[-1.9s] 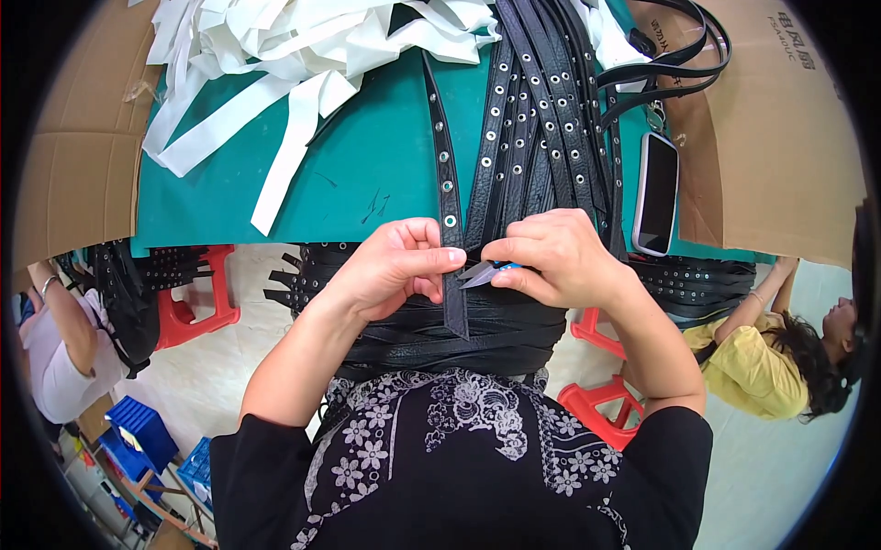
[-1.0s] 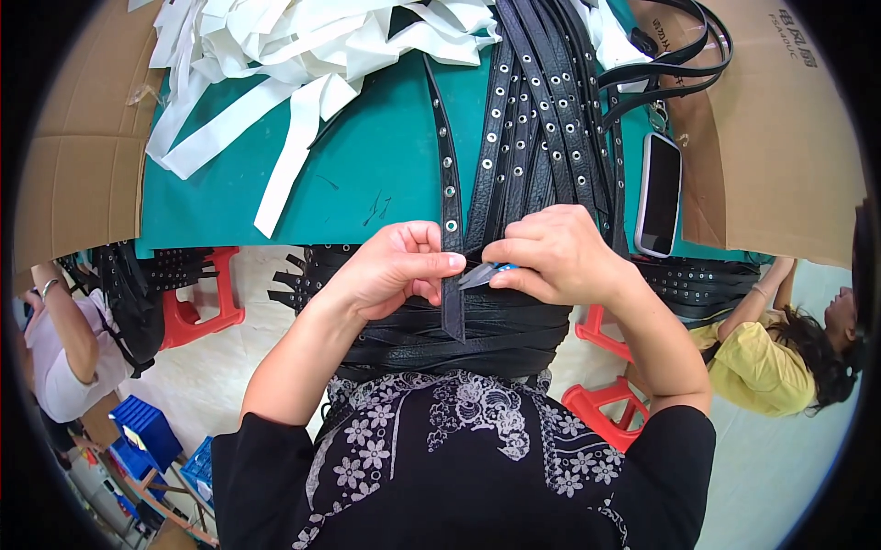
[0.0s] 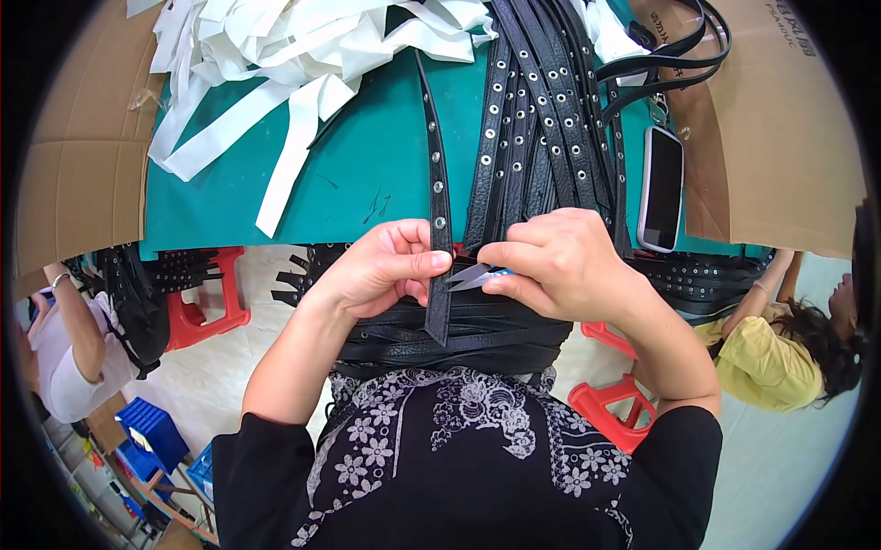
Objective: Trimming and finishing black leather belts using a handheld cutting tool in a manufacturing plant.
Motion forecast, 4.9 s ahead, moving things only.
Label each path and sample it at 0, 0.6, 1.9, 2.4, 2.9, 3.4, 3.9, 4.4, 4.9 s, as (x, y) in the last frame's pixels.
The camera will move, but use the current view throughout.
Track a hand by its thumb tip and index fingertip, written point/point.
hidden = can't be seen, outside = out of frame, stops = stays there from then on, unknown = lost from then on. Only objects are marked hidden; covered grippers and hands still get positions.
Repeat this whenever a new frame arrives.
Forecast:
blue-handled thread snips: (483, 275) (476, 273) (471, 325) (478, 321) (486, 291) (523, 273) (499, 321) (523, 276) (516, 284)
black leather belt with eyelets: (439, 192) (444, 198) (428, 200) (435, 196) (437, 194) (440, 195) (453, 190) (462, 187) (462, 189)
left hand: (444, 254)/(439, 254) (447, 259)/(440, 260) (422, 328)/(430, 287) (431, 321)/(439, 286) (438, 328)/(443, 287) (443, 329)/(448, 290) (477, 315)/(469, 280) stops
right hand: (493, 288)/(497, 259) (491, 283)/(491, 259) (478, 337)/(482, 309) (481, 333)/(486, 309) (485, 302)/(495, 277) (486, 299)/(503, 265) (490, 304)/(494, 301) (518, 290)/(528, 261) (512, 296)/(525, 270)

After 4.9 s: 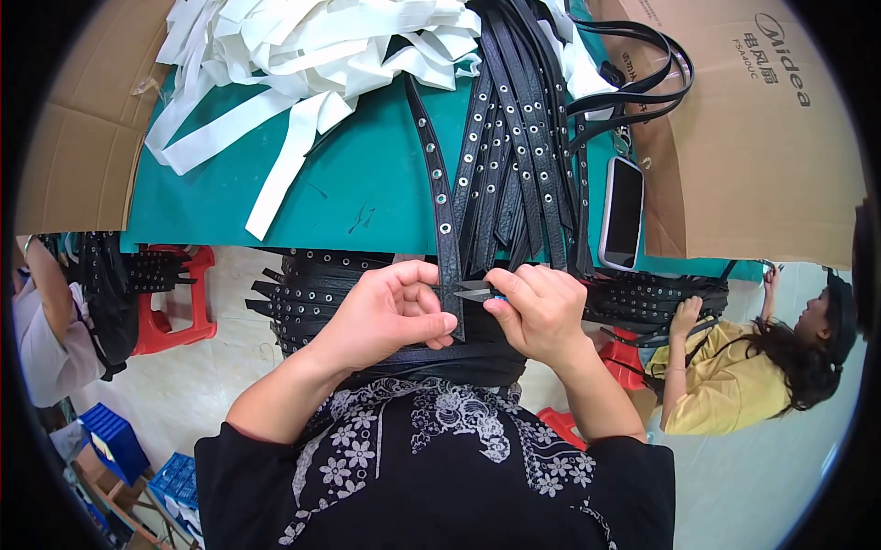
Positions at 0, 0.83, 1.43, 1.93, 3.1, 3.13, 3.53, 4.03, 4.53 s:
blue-handled thread snips: (487, 291) (522, 243) (588, 381) (592, 393) (584, 349) (582, 350) (513, 279) (482, 287) (505, 279)
black leather belt with eyelets: (442, 203) (443, 201) (475, 231) (422, 287) (428, 341) (428, 341) hidden hidden hidden
black leather belt with eyelets: (325, 140) hidden hidden hidden (404, 111) (424, 118) (418, 191) (438, 200) (436, 186)
left hand: (452, 321)/(447, 286) (457, 323)/(452, 299) (416, 133)/(437, 131) (272, 215)/(287, 188) (387, 137)/(383, 129) (407, 150)/(406, 145) (432, 271)/(441, 252) (436, 237)/(451, 246) (439, 232)/(446, 231)
right hand: (484, 302)/(496, 279) (486, 252)/(496, 244) (579, 393)/(585, 383) (590, 399)/(593, 392) (577, 344)/(582, 342) (569, 343)/(578, 345) (477, 280)/(502, 289) (466, 285)/(475, 285) (463, 290)/(487, 289)

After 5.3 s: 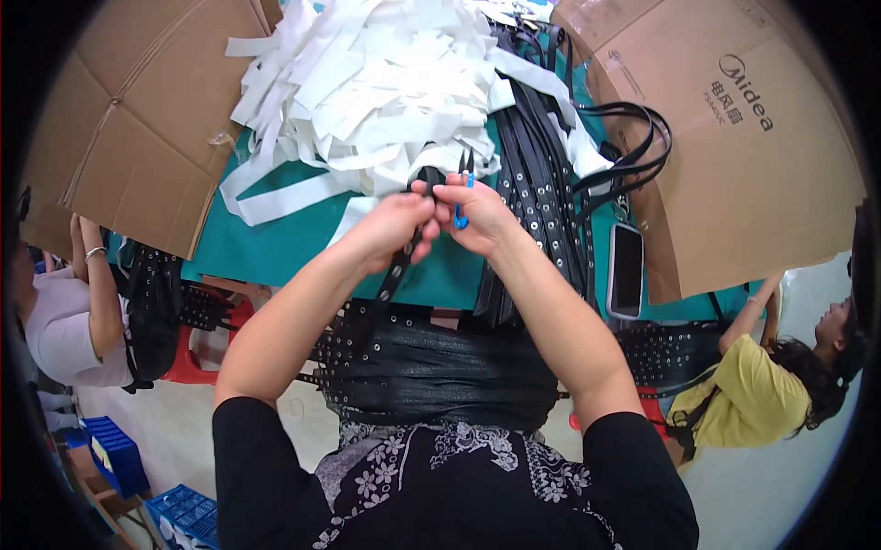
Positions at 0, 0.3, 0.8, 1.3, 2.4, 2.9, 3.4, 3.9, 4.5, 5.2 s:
blue-handled thread snips: (464, 190) (488, 170) (596, 180) (594, 293) (576, 296) (533, 315) (524, 317) (551, 310) (536, 309) (553, 273)
black leather belt with eyelets: (410, 241) (431, 233) (476, 296) (500, 317) (462, 334) (468, 338) (466, 338) (464, 339) (465, 342) (493, 314)
left hand: (436, 205)/(442, 223) (402, 288)/(407, 311) (280, 440)/(274, 440) (486, 317)/(488, 321) (490, 302)/(499, 317) (494, 306)/(502, 322) (493, 307)/(502, 326) (490, 308)/(504, 313) (489, 314)/(503, 308) (499, 315)/(509, 303)
right hand: (438, 189)/(451, 185) (467, 152)/(480, 149) (572, 169)/(586, 172) (561, 276)/(579, 285) (556, 296)/(571, 292) (532, 322)/(548, 317) (527, 328)/(540, 320) (546, 315)/(560, 305) (531, 314)/(545, 309) (543, 278)/(545, 271)

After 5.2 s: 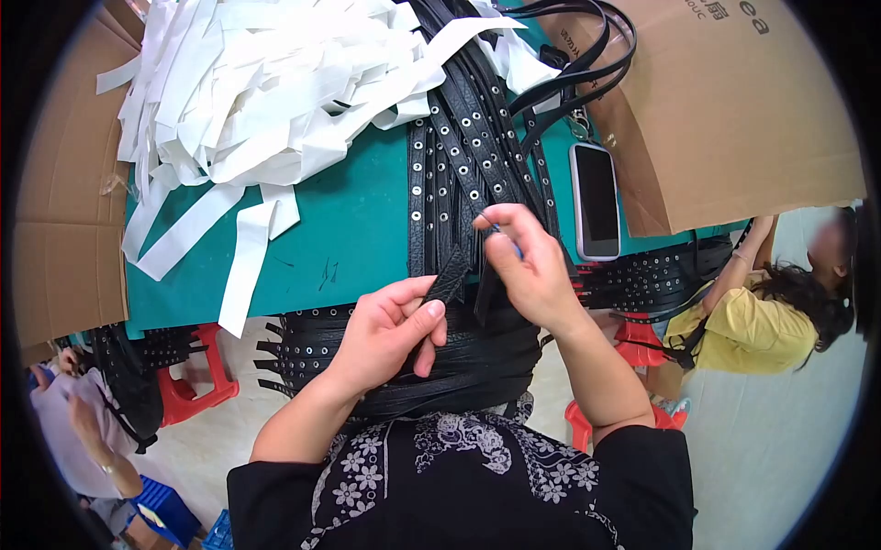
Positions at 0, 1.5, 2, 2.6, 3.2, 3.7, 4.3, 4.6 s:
blue-handled thread snips: (500, 235) (485, 298) (470, 299) (552, 243) (621, 315) (542, 252) (514, 294) (512, 315)
black leather belt with eyelets: (429, 305) (429, 314) (431, 318) (400, 338) (426, 340) hidden hidden hidden
black leather belt with eyelets: hidden hidden hidden hidden hidden (501, 189) (442, 222) (441, 226)
left hand: (436, 306)/(449, 283) (443, 309)/(463, 306) (451, 310)/(468, 313) (364, 348)/(393, 369) (390, 371)/(380, 397) (530, 397)/(522, 385) (457, 274)/(453, 284) (458, 281)/(452, 293)
right hand: (486, 246)/(488, 233) (488, 306)/(493, 287) (478, 308)/(484, 289) (518, 235)/(529, 252) (609, 306)/(622, 326) (521, 258)/(539, 257) (486, 301)/(504, 295) (508, 329)/(521, 307)

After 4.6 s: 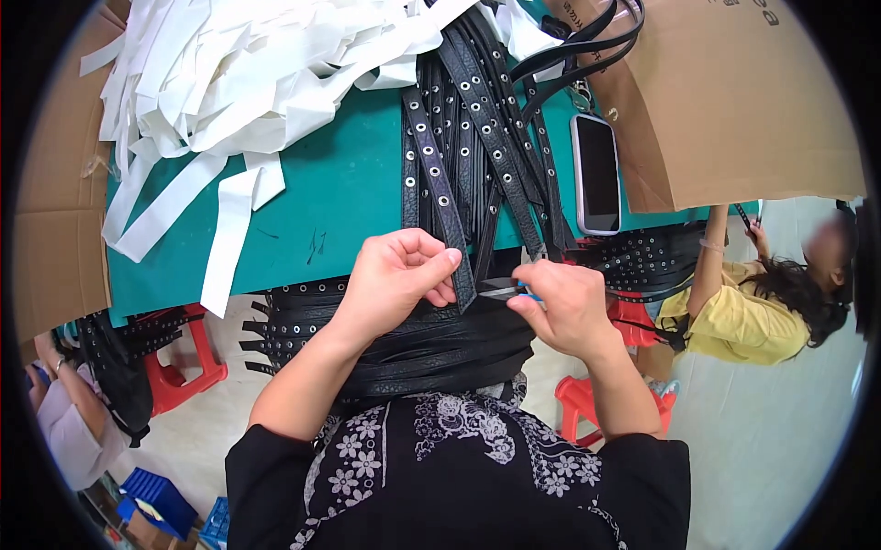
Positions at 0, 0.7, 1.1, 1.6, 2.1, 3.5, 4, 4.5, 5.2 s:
blue-handled thread snips: (513, 289) (501, 285) (490, 292) (508, 299) (488, 303) (481, 300) (480, 299) (491, 283) (484, 281)
left hand: (457, 252)/(450, 264) (462, 252)/(455, 267) (464, 255)/(454, 267) (442, 254)/(445, 269) (438, 259)/(434, 275) (437, 262)/(430, 278) (436, 261)/(432, 275) (437, 266)/(433, 280) (438, 267)/(434, 283)
right hand: (509, 303)/(523, 280) (493, 296)/(511, 281) (456, 319)/(490, 284) (485, 307)/(495, 294) (482, 319)/(493, 288) (478, 314)/(490, 287) (471, 311)/(486, 288) (483, 295)/(497, 272) (481, 294)/(493, 270)

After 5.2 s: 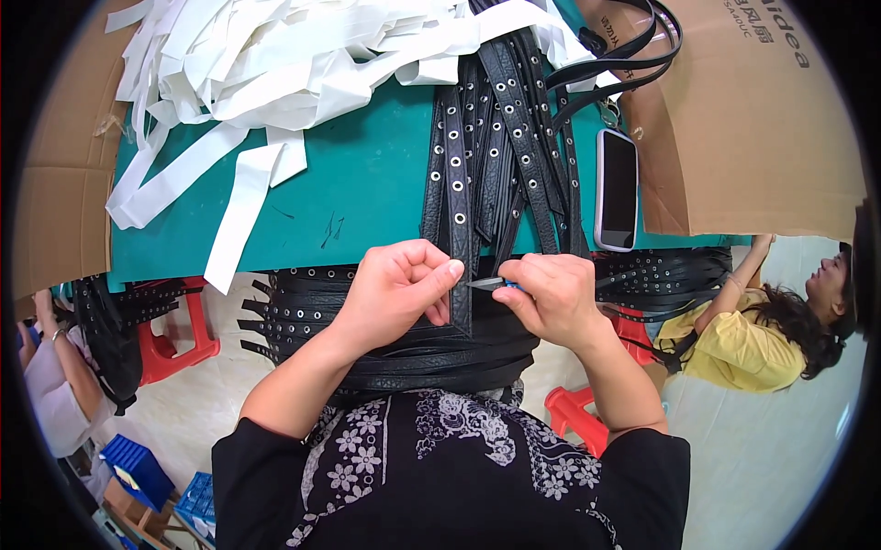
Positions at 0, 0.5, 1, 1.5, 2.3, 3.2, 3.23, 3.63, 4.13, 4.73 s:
blue-handled thread snips: (500, 283) (499, 286) (498, 278) (554, 242) (484, 217) (548, 183) (561, 173) (610, 182) (571, 244) (577, 272)
black leather belt with eyelets: (457, 203) (463, 207) (462, 209) (458, 211) (461, 188) (493, 228) (482, 240) (438, 297) (441, 276) (432, 282)
left hand: (457, 265)/(451, 280) (458, 270)/(452, 286) (453, 274)/(448, 290) (439, 260)/(440, 289) (434, 267)/(452, 283) (448, 278)/(432, 321) (414, 297)/(395, 338) (245, 414)/(239, 414) (424, 307)/(434, 307) (403, 300)/(419, 266)
right hand: (496, 296)/(510, 274) (496, 303)/(508, 274) (495, 295)/(507, 268) (556, 249)/(536, 245) (459, 221)/(443, 238) (539, 153)/(518, 156) (558, 144)/(544, 146) (584, 159)/(599, 174) (520, 229)/(547, 244) (534, 263)/(560, 273)

